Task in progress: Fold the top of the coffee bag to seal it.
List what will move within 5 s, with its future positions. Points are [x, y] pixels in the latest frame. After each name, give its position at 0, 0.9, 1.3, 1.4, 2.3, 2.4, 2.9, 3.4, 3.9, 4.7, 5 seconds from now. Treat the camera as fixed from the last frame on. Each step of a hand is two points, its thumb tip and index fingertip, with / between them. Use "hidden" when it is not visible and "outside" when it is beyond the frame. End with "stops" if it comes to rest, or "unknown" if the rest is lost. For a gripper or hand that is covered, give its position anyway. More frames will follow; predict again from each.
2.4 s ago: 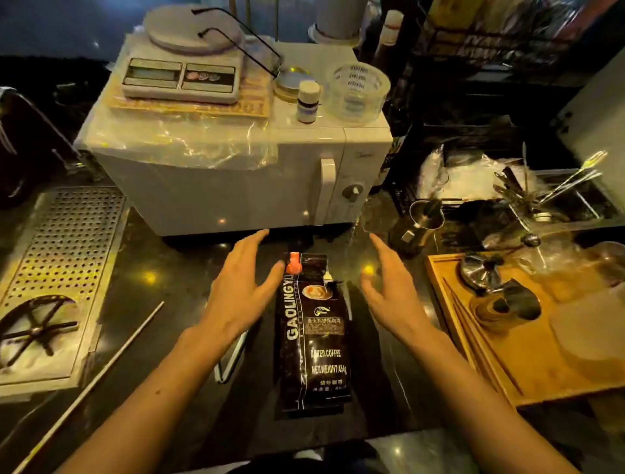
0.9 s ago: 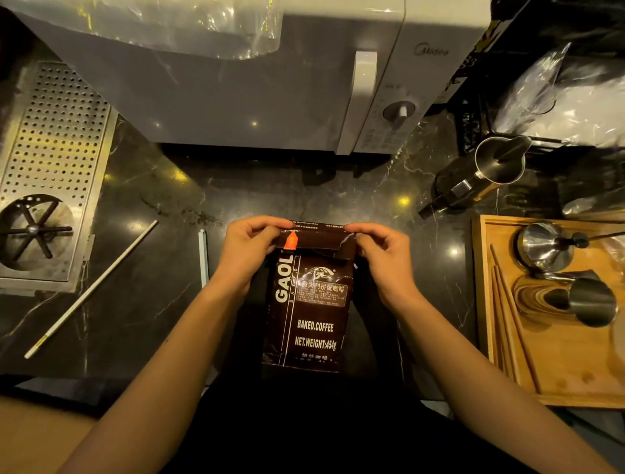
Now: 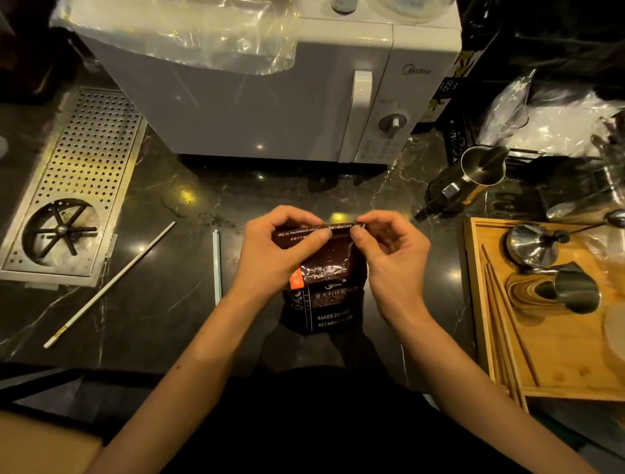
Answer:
dark brown coffee bag: [323, 279] [326, 306] [323, 308] [326, 309] [329, 303] [329, 305] [330, 304] [330, 304] [329, 302] [331, 315] [330, 316]
left hand: [327, 235]/[322, 220] [328, 265]/[324, 262] [328, 262]/[326, 262] [327, 261]/[322, 261] [314, 241]/[318, 246] [313, 244]/[320, 250] [303, 243]/[316, 243] [300, 247]/[312, 252] [293, 247]/[310, 253] [332, 271]/[331, 267] [332, 274]/[330, 267]
right hand: [352, 229]/[357, 221] [338, 260]/[334, 259] [340, 255]/[336, 263] [339, 256]/[336, 263] [346, 234]/[342, 240] [349, 237]/[343, 244] [361, 239]/[343, 243] [366, 237]/[346, 246] [362, 241]/[350, 244] [347, 270]/[343, 264] [349, 264]/[345, 265]

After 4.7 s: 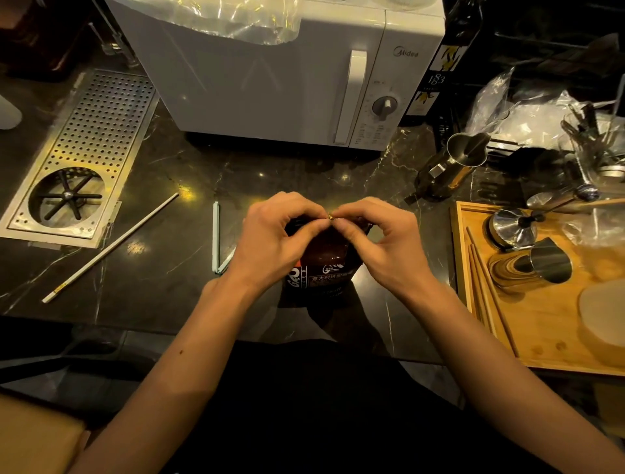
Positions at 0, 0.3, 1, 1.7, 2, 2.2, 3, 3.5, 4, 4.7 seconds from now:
left hand: [325, 220]/[324, 217] [324, 222]/[323, 217] [302, 219]/[301, 214] [294, 218]/[295, 214] [314, 223]/[312, 214] [315, 221]/[313, 213] [298, 220]/[300, 209] [294, 214]/[298, 205] [306, 213]/[306, 206] [294, 228]/[292, 218]
right hand: [338, 220]/[335, 215] [340, 217]/[337, 218] [350, 215]/[352, 214] [364, 215]/[359, 214] [355, 212]/[353, 210] [343, 221]/[341, 211] [339, 215]/[334, 211] [354, 211]/[349, 206] [345, 208]/[342, 208] [343, 211]/[344, 209]

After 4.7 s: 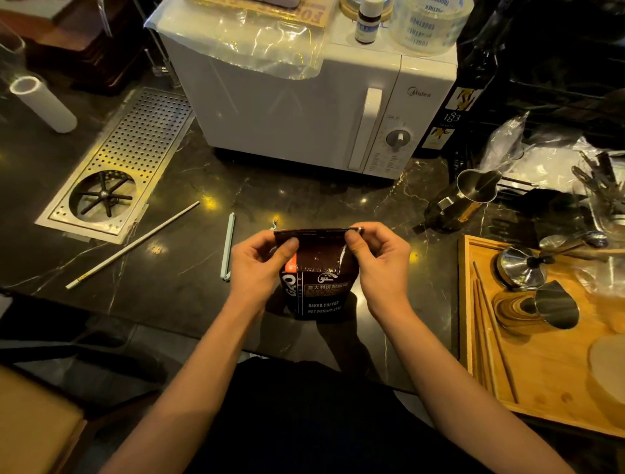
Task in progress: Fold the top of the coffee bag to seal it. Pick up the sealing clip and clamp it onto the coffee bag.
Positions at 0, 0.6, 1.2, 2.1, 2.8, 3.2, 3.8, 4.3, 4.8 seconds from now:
dark brown coffee bag: [317, 275] [174, 274] [96, 276] [208, 244] [299, 243] [297, 243] [296, 244] [294, 244] [299, 243]
light blue sealing clip: [231, 249] [231, 249] [227, 247] [255, 171] [306, 208] [297, 218] [290, 217] [287, 218] [292, 213]
left hand: [298, 243]/[297, 234] [130, 258]/[128, 251] [53, 269]/[42, 263] [187, 218]/[183, 211] [284, 213]/[285, 203] [280, 214]/[282, 207] [283, 217]/[286, 211] [278, 217]/[274, 209] [275, 234]/[272, 191]
right hand: [346, 233]/[346, 231] [239, 222]/[235, 214] [206, 275]/[233, 266] [293, 214]/[289, 205] [356, 229]/[353, 218] [344, 229]/[347, 215] [325, 227]/[321, 207] [319, 232]/[319, 207] [320, 229]/[323, 208]

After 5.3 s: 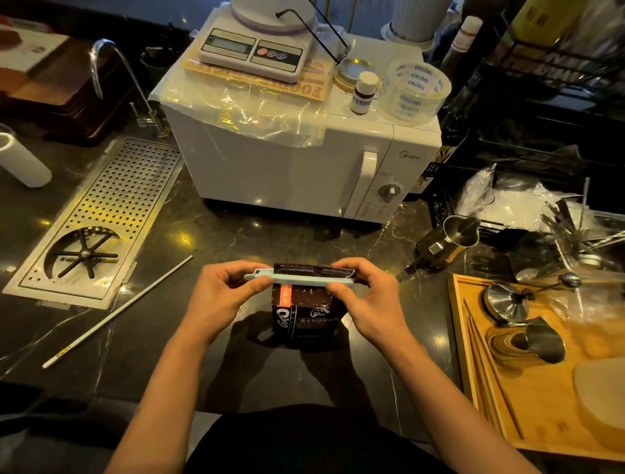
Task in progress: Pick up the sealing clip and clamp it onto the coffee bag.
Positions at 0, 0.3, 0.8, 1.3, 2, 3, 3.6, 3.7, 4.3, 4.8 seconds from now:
left hand: [268, 281]/[272, 267] [269, 276]/[274, 269] [292, 285]/[288, 274] [290, 283]/[288, 270] [287, 284]/[285, 268] [270, 268]/[281, 262] [303, 271]/[299, 262] [301, 270]/[298, 262] [290, 268]/[289, 262] [277, 269]/[283, 263]
right hand: [329, 285]/[331, 267] [329, 282]/[330, 266] [301, 286]/[297, 268] [289, 281]/[289, 268] [314, 281]/[307, 268] [338, 273]/[334, 257] [330, 274]/[330, 256] [321, 271]/[325, 254] [323, 267]/[327, 256] [332, 267]/[332, 257]

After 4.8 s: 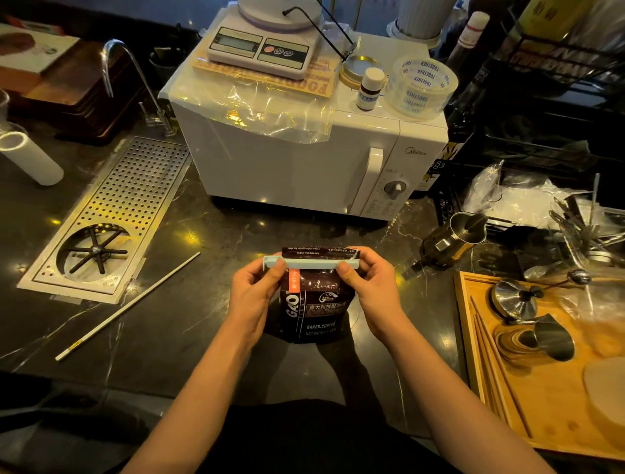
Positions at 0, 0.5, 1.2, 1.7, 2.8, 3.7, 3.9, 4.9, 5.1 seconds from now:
left hand: [284, 264]/[290, 258] [279, 257]/[283, 252] [312, 252]/[313, 251] [302, 257]/[302, 257] [306, 272]/[297, 253] [293, 269]/[291, 257] [289, 271]/[293, 259] [303, 246]/[303, 243] [303, 245]/[303, 243]
right hand: [338, 263]/[338, 252] [341, 262]/[343, 251] [327, 252]/[325, 252] [337, 256]/[335, 257] [333, 269]/[342, 256] [345, 269]/[348, 258] [345, 269]/[347, 258] [337, 243]/[334, 244] [337, 244]/[335, 243]

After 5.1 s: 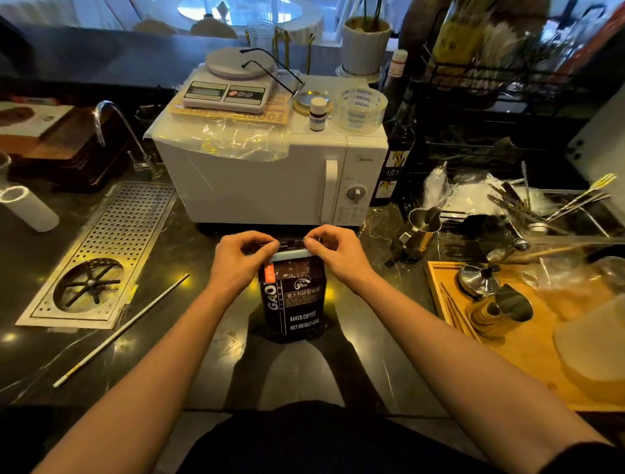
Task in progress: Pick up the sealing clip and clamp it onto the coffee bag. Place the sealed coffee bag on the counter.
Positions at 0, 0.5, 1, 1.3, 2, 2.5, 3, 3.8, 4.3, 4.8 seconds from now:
dark brown coffee bag: [294, 293] [293, 294] [292, 290] [295, 284] [567, 295] hidden hidden hidden hidden hidden
light blue sealing clip: [286, 255] [283, 256] [282, 254] [286, 244] [603, 244] hidden hidden hidden hidden hidden
left hand: [276, 244]/[277, 243] [276, 256]/[266, 238] [290, 320]/[264, 282] [290, 308]/[267, 264] [507, 329]/[516, 247] unknown
right hand: [306, 241]/[305, 240] [311, 258]/[313, 247] [306, 315]/[323, 272] [310, 304]/[328, 261] [547, 351]/outside unknown

